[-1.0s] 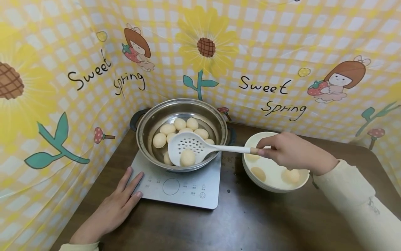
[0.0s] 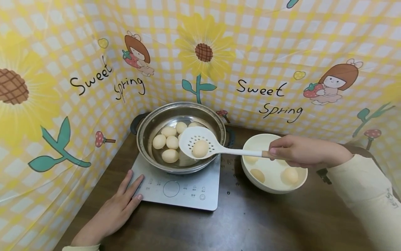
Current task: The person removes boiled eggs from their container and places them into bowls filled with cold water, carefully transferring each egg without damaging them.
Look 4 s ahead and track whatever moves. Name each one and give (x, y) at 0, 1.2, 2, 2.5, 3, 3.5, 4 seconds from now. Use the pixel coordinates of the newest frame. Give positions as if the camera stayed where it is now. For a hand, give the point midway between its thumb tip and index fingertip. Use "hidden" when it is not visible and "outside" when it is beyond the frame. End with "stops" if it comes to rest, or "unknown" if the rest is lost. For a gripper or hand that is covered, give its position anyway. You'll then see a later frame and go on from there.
white slotted spoon: (220, 149) (278, 153) (288, 152) (295, 140) (287, 128) (238, 134) (224, 139)
pale boiled egg: (200, 149) (268, 148) (271, 152) (277, 160) stops
right hand: (263, 157) (321, 170) (325, 176) (333, 168) (327, 162) (281, 155) (262, 152)

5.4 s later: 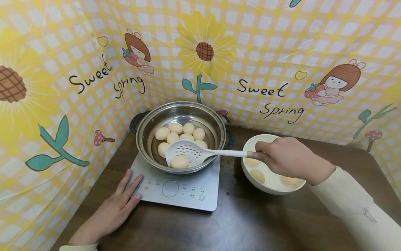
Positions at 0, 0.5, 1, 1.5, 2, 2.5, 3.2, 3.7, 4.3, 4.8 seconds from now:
white slotted spoon: (209, 153) (207, 151) (217, 148) (246, 147) (281, 153) (288, 158) (295, 137) (271, 132) (226, 130) (222, 135)
pale boiled egg: (180, 162) (177, 158) (186, 146) (220, 139) (255, 143) (260, 156) (254, 160) stops
right hand: (251, 158) (246, 156) (260, 155) (294, 159) (331, 170) (330, 177) (339, 167) (309, 159) (262, 150) (258, 151)

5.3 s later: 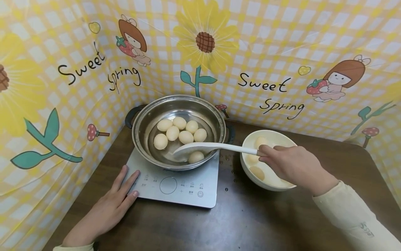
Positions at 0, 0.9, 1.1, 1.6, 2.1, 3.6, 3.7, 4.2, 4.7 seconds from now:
white slotted spoon: (218, 146) (207, 146) (206, 146) (216, 141) (237, 143) (298, 158) (299, 156) (307, 139) (270, 134)
pale boiled egg: (196, 157) (182, 156) (182, 153) (190, 142) (213, 142) (275, 155) (276, 154) (278, 158) (278, 158)
right hand: (254, 157) (244, 156) (243, 156) (254, 154) (277, 156) (334, 184) (336, 182) (345, 172) (304, 164)

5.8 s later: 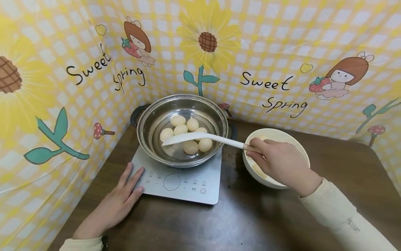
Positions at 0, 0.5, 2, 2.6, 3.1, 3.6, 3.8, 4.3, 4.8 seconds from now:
white slotted spoon: (208, 136) (208, 143) (205, 146) (225, 143) (250, 139) (269, 141) (276, 145) (290, 155) (300, 135)
pale boiled egg: (190, 147) (188, 158) (176, 148) (197, 142) (227, 134) (248, 133) (257, 137) (270, 152) (271, 163)
right hand: (239, 152) (247, 161) (245, 153) (264, 154) (291, 154) (310, 159) (318, 165) (331, 177) (336, 168)

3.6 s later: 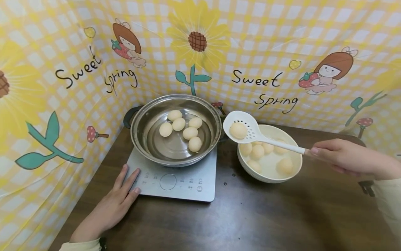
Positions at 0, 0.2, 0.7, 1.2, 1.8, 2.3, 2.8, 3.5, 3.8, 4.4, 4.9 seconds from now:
white slotted spoon: (261, 137) (268, 141) (282, 150) (291, 131) (248, 125) (217, 129) (214, 141) (203, 145) (201, 145) (204, 141) (234, 137)
pale boiled egg: (239, 130) (248, 133) (262, 148) (262, 158) stops
pale boiled egg: (195, 144) (195, 144) (195, 144) (195, 144) (195, 144) (195, 144) (185, 154) (174, 152) (176, 151) (180, 142) (211, 131)
right hand: (301, 153) (309, 159) (321, 169) (325, 161) (288, 151) (253, 144) (249, 150) (240, 153) (239, 154) (244, 151) (274, 151)

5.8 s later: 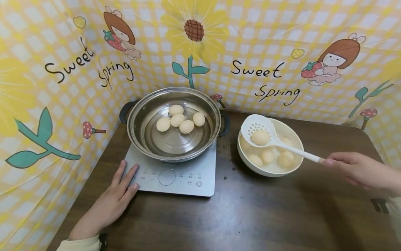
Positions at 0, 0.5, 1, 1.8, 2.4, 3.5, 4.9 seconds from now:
white slotted spoon: (278, 142) (283, 137) (289, 120) (224, 114) (206, 122) (206, 139) (208, 138)
pale boiled egg: (261, 137) (250, 147) (250, 147) (250, 147) (250, 147) hidden hidden
pale boiled egg: (186, 126) (186, 126) (186, 126) (186, 126) (186, 126) (181, 151) (179, 138)
right hand: (317, 164) (319, 159) (322, 151) (260, 141) (241, 140) (244, 150) (249, 149)

